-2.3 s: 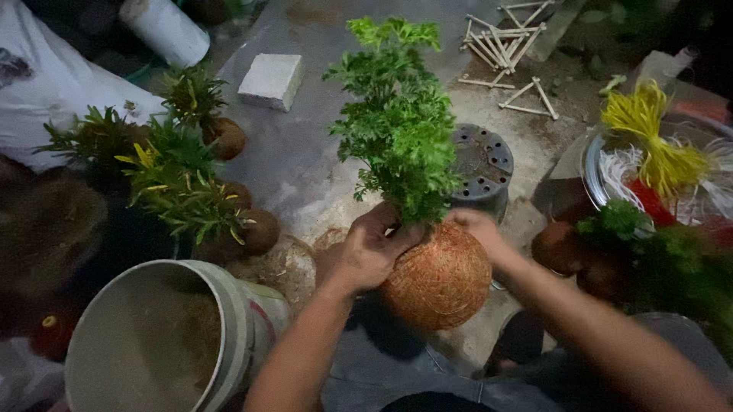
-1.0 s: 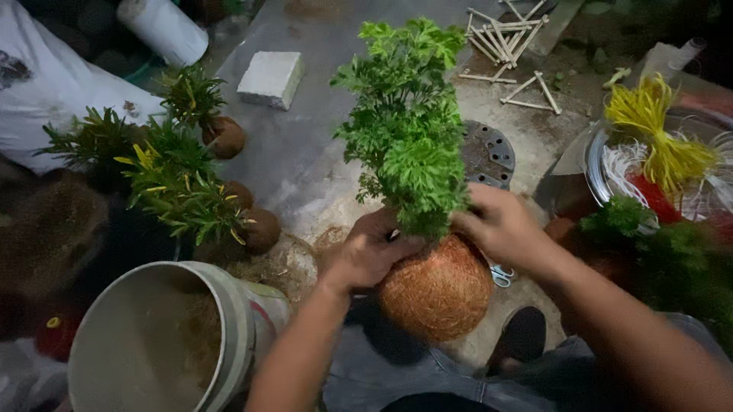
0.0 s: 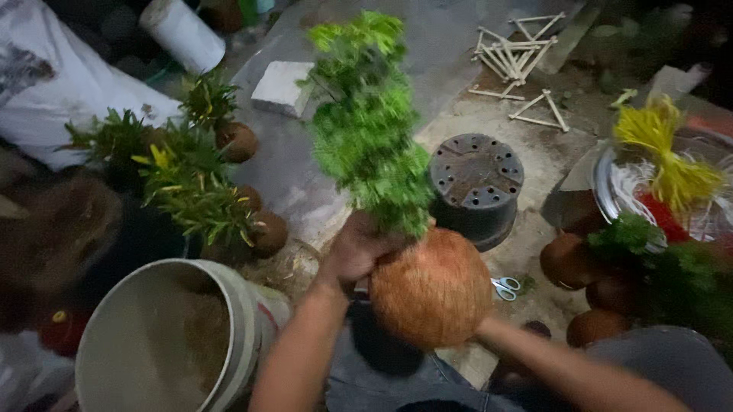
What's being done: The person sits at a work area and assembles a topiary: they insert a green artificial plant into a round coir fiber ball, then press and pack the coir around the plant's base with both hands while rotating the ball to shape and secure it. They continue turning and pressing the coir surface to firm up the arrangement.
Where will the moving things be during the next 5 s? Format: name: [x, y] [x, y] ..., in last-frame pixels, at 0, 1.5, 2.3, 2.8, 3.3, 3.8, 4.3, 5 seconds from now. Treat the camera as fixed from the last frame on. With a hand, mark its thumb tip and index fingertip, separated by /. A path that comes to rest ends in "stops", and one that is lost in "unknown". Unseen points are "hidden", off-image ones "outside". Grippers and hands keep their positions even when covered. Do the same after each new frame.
coir ball with leafy green plant: [429, 283] [428, 277] [393, 284] [387, 301] [386, 300] [427, 297] [448, 269] [424, 250]
left hand: [405, 235]/[414, 218] [401, 216]/[417, 209] [381, 235]/[368, 224] [371, 269]/[375, 250] [348, 285]/[350, 274] [383, 264]/[390, 250] [416, 237]/[425, 224] [389, 225]/[393, 212]
right hand: [399, 297]/[393, 276] [396, 236]/[384, 231] [412, 261]/[407, 253] [397, 294]/[396, 281] [403, 305]/[381, 286] [393, 227]/[377, 229] [478, 314]/[452, 282] [442, 274]/[430, 278]

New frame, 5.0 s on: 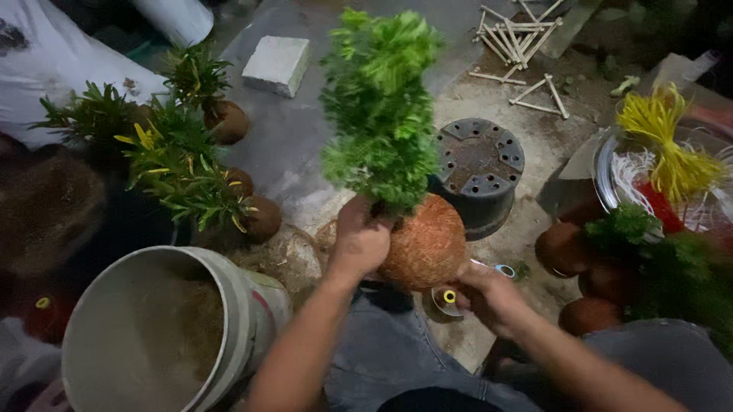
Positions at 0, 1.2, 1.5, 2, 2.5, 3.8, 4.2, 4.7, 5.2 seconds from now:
coir ball with leafy green plant: [423, 238] [381, 233] [381, 217] [389, 211] [398, 260] [436, 277] [420, 245] [436, 259] [441, 272]
left hand: [387, 212]/[392, 198] [325, 174]/[336, 164] [321, 159]/[352, 163] [348, 188]/[351, 168] [378, 226]/[386, 219] [394, 242]/[391, 218] [386, 212]/[385, 187] [382, 231]/[404, 211] [409, 233]/[411, 214]
right hand: [441, 262]/[429, 266] [475, 219]/[473, 239] [442, 265]/[453, 266] [482, 297]/[473, 298] [517, 169]/[514, 173] [430, 184]/[415, 173] [420, 344]/[408, 330] [396, 238]/[388, 234] [462, 219]/[440, 194]

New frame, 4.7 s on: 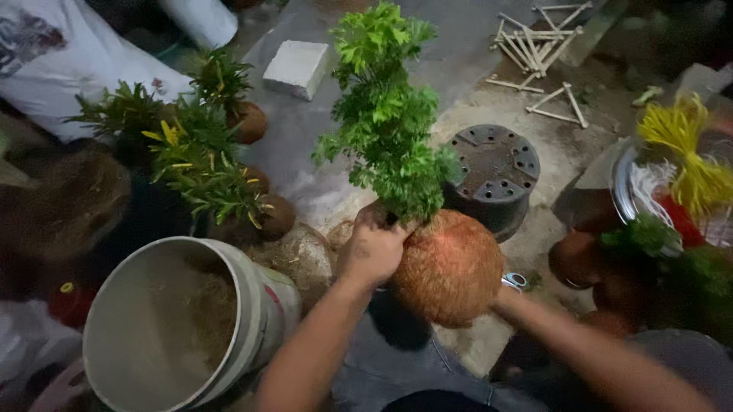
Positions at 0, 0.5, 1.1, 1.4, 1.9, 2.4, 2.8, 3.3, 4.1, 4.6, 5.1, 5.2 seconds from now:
coir ball with leafy green plant: [447, 263] [451, 276] [440, 248] [460, 277] [442, 248] [442, 259] [438, 257] [445, 263] [448, 280] [428, 261] [428, 265] [424, 261]
left hand: [393, 232]/[416, 214] [420, 235]/[423, 216] [411, 222]/[423, 201] [422, 241]/[437, 228] [412, 210]/[419, 188] [397, 219]/[424, 198] [416, 204]/[415, 194] [411, 200]/[418, 197] [425, 218]/[431, 211] [403, 211]/[406, 207] [398, 207]/[416, 200] [393, 201]/[409, 197]
right hand: [408, 239]/[400, 235] [474, 222]/[453, 197] [451, 318]/[430, 282] [433, 192]/[430, 177] [472, 318]/[448, 292] [427, 263]/[421, 251] [458, 332]/[447, 309] [431, 269]/[429, 233] [439, 206]/[437, 203] [474, 330]/[452, 302] [420, 306]/[419, 284] [422, 336]/[415, 324]

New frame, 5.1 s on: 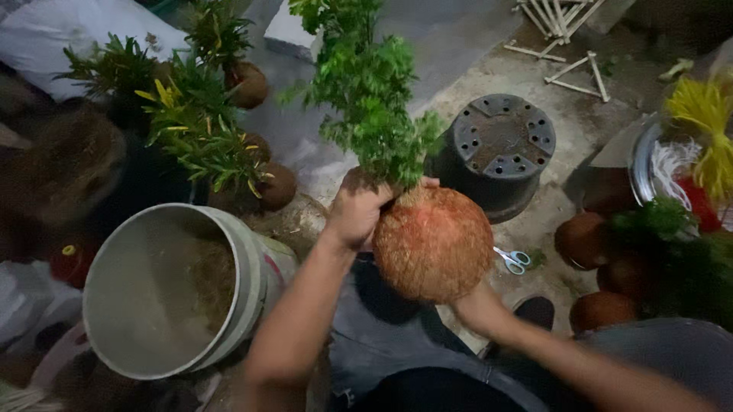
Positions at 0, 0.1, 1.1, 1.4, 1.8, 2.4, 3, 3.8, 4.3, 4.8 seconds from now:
coir ball with leafy green plant: [432, 241] [428, 237] [439, 262] [441, 255] [440, 272] [432, 235] [435, 249] [432, 237] [441, 280] [428, 268]
left hand: [404, 180]/[422, 173] [399, 174]/[416, 170] [405, 205]/[436, 195] [402, 210]/[421, 187] [416, 222]/[429, 199] [404, 191]/[423, 178] [419, 198]/[434, 187] [407, 176]/[425, 173] [422, 213]/[435, 196] [415, 213]/[429, 197]
right hand: [421, 282]/[421, 260] [421, 311]/[415, 299] [466, 227]/[448, 209] [411, 254]/[401, 224] [469, 233]/[457, 217] [428, 318]/[422, 309] [419, 290]/[411, 254] [429, 294]/[421, 282] [437, 204]/[425, 202] [469, 309]/[444, 287]

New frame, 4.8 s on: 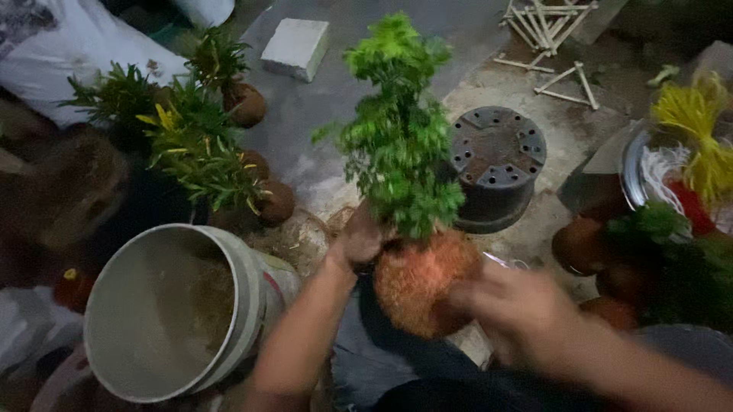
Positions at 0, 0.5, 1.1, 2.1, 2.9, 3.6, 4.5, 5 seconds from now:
coir ball with leafy green plant: [425, 279] [432, 281] [439, 292] [424, 258] [431, 245] [435, 243] [441, 249] [444, 257]
left hand: [411, 225]/[424, 209] [391, 226]/[405, 208] [416, 229]/[424, 200] [399, 202]/[414, 199] [412, 204]/[433, 190] [408, 201]/[419, 186] [423, 217]/[431, 202] [427, 213]/[424, 198]
right hand: [467, 320]/[441, 298] [391, 257]/[388, 264] [431, 215]/[427, 210] [430, 325]/[432, 329] [425, 333]/[420, 327] [426, 317]/[430, 318] [448, 312]/[432, 290] [402, 272]/[402, 234]

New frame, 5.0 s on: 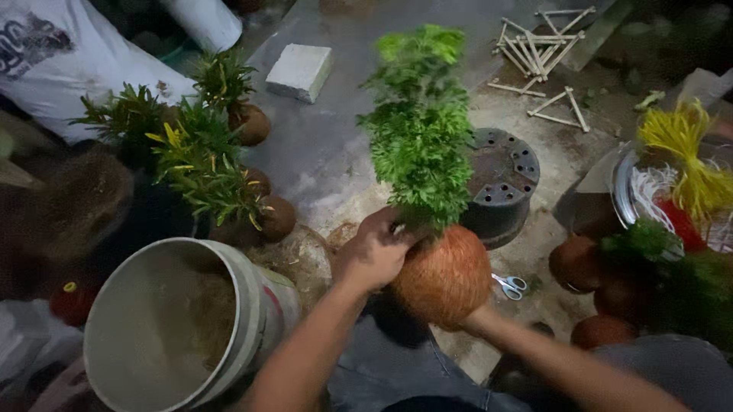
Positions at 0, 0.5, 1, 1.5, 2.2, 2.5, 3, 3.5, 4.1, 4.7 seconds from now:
coir ball with leafy green plant: [442, 272] [450, 284] [467, 231] [477, 241] [439, 226] [457, 259] [449, 253] [443, 229] [484, 192] [486, 222]
left hand: [425, 229]/[423, 215] [427, 240]/[430, 225] [420, 188]/[431, 177] [412, 203]/[430, 182] [376, 194]/[403, 179] [395, 207]/[428, 196] [390, 206]/[425, 195] [375, 194]/[409, 179] [400, 146]/[444, 128] [427, 165]/[467, 162]
right hand: [401, 288]/[401, 250] [457, 202]/[446, 187] [458, 201]/[438, 192] [513, 203]/[502, 185] [460, 349]/[450, 334] [488, 163]/[485, 163] [492, 247]/[478, 221] [448, 322]/[444, 315] [453, 260]/[461, 245] [498, 152]/[489, 156]

